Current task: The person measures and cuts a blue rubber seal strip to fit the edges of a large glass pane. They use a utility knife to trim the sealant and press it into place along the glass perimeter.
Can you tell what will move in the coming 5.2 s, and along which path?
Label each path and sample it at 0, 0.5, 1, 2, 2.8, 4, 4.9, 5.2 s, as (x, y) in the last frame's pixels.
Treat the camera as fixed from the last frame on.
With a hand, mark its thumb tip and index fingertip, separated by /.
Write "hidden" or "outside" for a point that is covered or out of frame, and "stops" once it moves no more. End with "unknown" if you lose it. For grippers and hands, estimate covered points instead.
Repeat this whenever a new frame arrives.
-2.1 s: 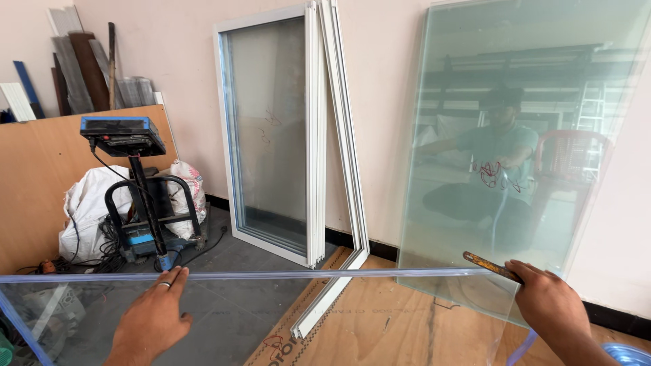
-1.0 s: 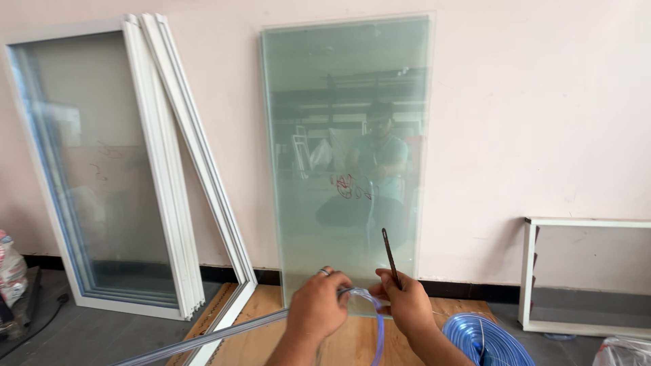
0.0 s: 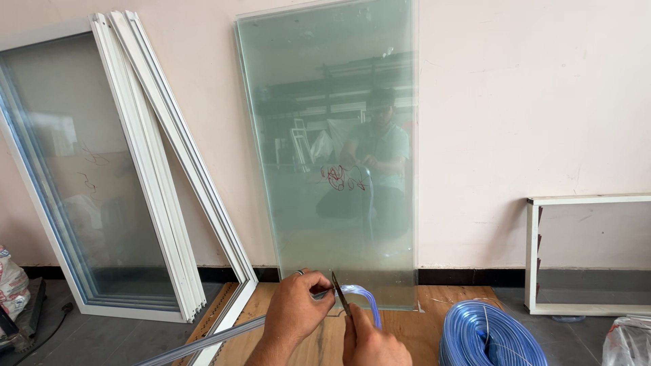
clear glass pane: (236, 351) (230, 356) (224, 359) (231, 353) (223, 362) (226, 358) (238, 347) (235, 347)
thin utility knife blade: (342, 297) (337, 284) (337, 285) (331, 279) (346, 297) (342, 289) (340, 286) (334, 279)
right hand: (348, 322)/(351, 303) (346, 303)/(350, 296) (347, 303)/(350, 297) (342, 297)/(348, 303) (356, 320)/(365, 316) (353, 312)/(358, 303) (351, 306)/(355, 300) (346, 299)/(351, 297)

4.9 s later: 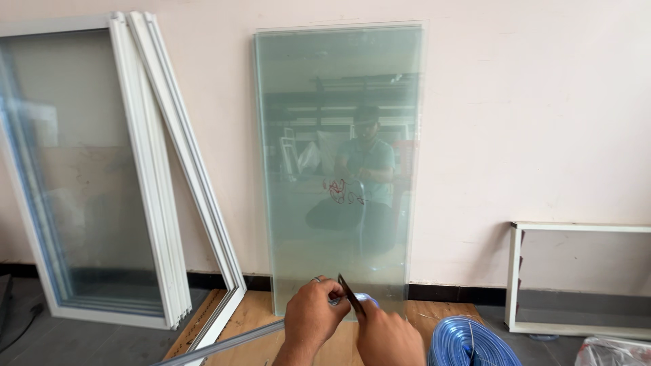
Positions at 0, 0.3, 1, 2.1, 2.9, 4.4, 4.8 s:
clear glass pane: (254, 352) (251, 352) (245, 355) (241, 354) (241, 357) (244, 351) (248, 347)
thin utility knife blade: (351, 296) (346, 289) (349, 294) (349, 290) (345, 287) (398, 282) (372, 270)
right hand: (362, 316)/(365, 310) (358, 309)/(361, 307) (363, 315)/(367, 317) (362, 308)/(366, 300) (356, 309)/(359, 308) (387, 303)/(383, 297) (364, 283)/(365, 284)

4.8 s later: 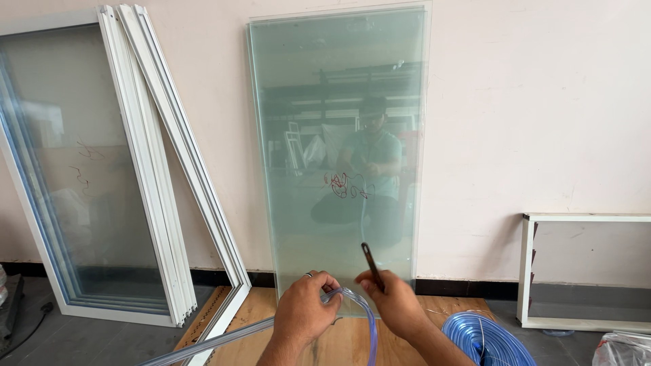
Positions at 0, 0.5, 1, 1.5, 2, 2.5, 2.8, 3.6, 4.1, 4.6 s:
clear glass pane: (242, 351) (238, 353) (240, 358) (233, 364) (236, 358) (245, 355) (247, 354) (234, 360) outside outside
blue rubber seal strip: (261, 324) (259, 327) (258, 333) (258, 331) (259, 328) (265, 327) (266, 327) (251, 326) (187, 350) (184, 352)
thin utility knife blade: (373, 267) (349, 292) (349, 299) (344, 285) (360, 284) (363, 272) (369, 285) (358, 286) (356, 290) (357, 295)
left hand: (339, 297)/(333, 293) (339, 296)/(336, 292) (338, 298)/(335, 293) (338, 296)/(334, 290) (337, 304)/(334, 294) (342, 327)/(334, 301) (341, 326)/(331, 305) (324, 321)/(331, 281) outside/(111, 362) outside
right hand: (364, 282)/(366, 283) (357, 311)/(358, 300) (359, 315)/(360, 310) (356, 296)/(356, 297) (358, 301)/(360, 296) (364, 294)/(365, 288) (358, 306)/(357, 304) (352, 301)/(352, 296) (351, 302)/(348, 300) (350, 305)/(344, 310)

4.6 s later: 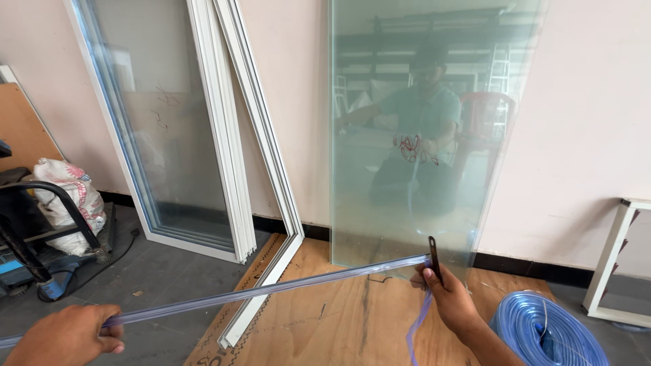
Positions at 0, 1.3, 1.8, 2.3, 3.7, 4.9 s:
clear glass pane: (264, 330) (336, 131) (346, 82) outside outside outside
blue rubber seal strip: (275, 288) outside (108, 9) outside outside outside
thin utility knife blade: (435, 260) hidden outside outside outside outside
left hand: (121, 351)/(106, 343) (118, 209)/(94, 207) unknown

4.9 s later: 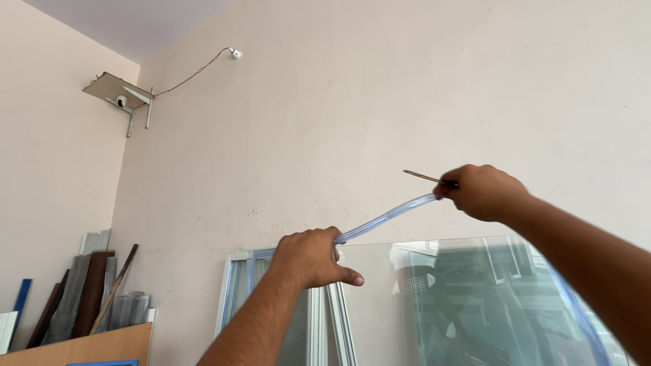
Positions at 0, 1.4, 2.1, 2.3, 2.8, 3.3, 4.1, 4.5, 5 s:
clear glass pane: (407, 307) (431, 313) (429, 311) (425, 308) (410, 304) (403, 301) (401, 295) (400, 294) (407, 289)
blue rubber seal strip: (381, 219) (433, 230) (434, 235) (464, 232) (465, 237) (423, 240) (441, 239) (437, 237) (446, 237)
thin utility knife blade: (430, 179) (555, 189) (523, 186) (526, 196) (638, 223) (566, 189) (572, 200) (567, 203) (562, 204)
left hand: (360, 288)/(331, 248) (416, 284)/(373, 263) (453, 281)/(409, 255) (497, 281)/(443, 250) (492, 279)/(439, 257) (548, 280)/(489, 251) (579, 275)/(521, 244) (567, 270)/(517, 250) (595, 273)/(535, 248)
right hand: (448, 191)/(443, 198) (561, 206)/(557, 216) (538, 200)/(536, 206) (543, 207)/(537, 214) (617, 231)/(612, 253) (587, 204)/(580, 208) (587, 218)/(576, 221) (574, 218)/(573, 222) (574, 222)/(566, 223)

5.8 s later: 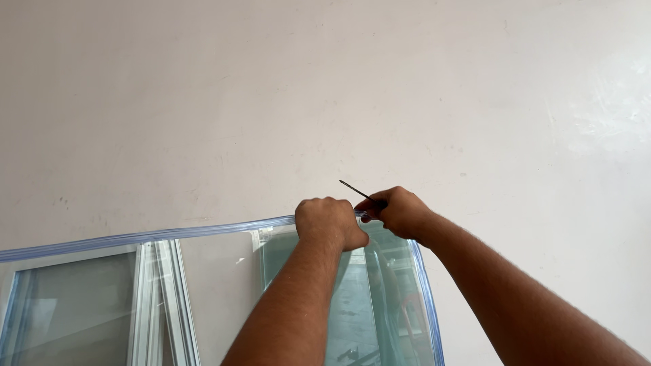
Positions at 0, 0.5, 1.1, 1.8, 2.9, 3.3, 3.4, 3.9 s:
clear glass pane: (193, 301) (166, 315) (183, 327) (180, 327) (178, 330) (151, 313) (151, 314) (150, 318)
blue rubber seal strip: (249, 225) (234, 226) (196, 233) (193, 234) stops
thin utility knife blade: (362, 193) (331, 202) (334, 203) (347, 202) (341, 204) (343, 200) (347, 200) (353, 192)
left hand: (355, 246)/(336, 238) (261, 256)/(197, 232) (198, 276)/(155, 230) (154, 287)/(151, 235) (145, 291)/(111, 242) (310, 267)/(289, 222) (315, 266)/(295, 218) (305, 264)/(292, 219)
right hand: (369, 209)/(362, 211) (345, 212)/(337, 211) (352, 214)/(343, 214) (351, 216)/(345, 217) (353, 216)/(350, 215) (356, 213)/(348, 214) stops

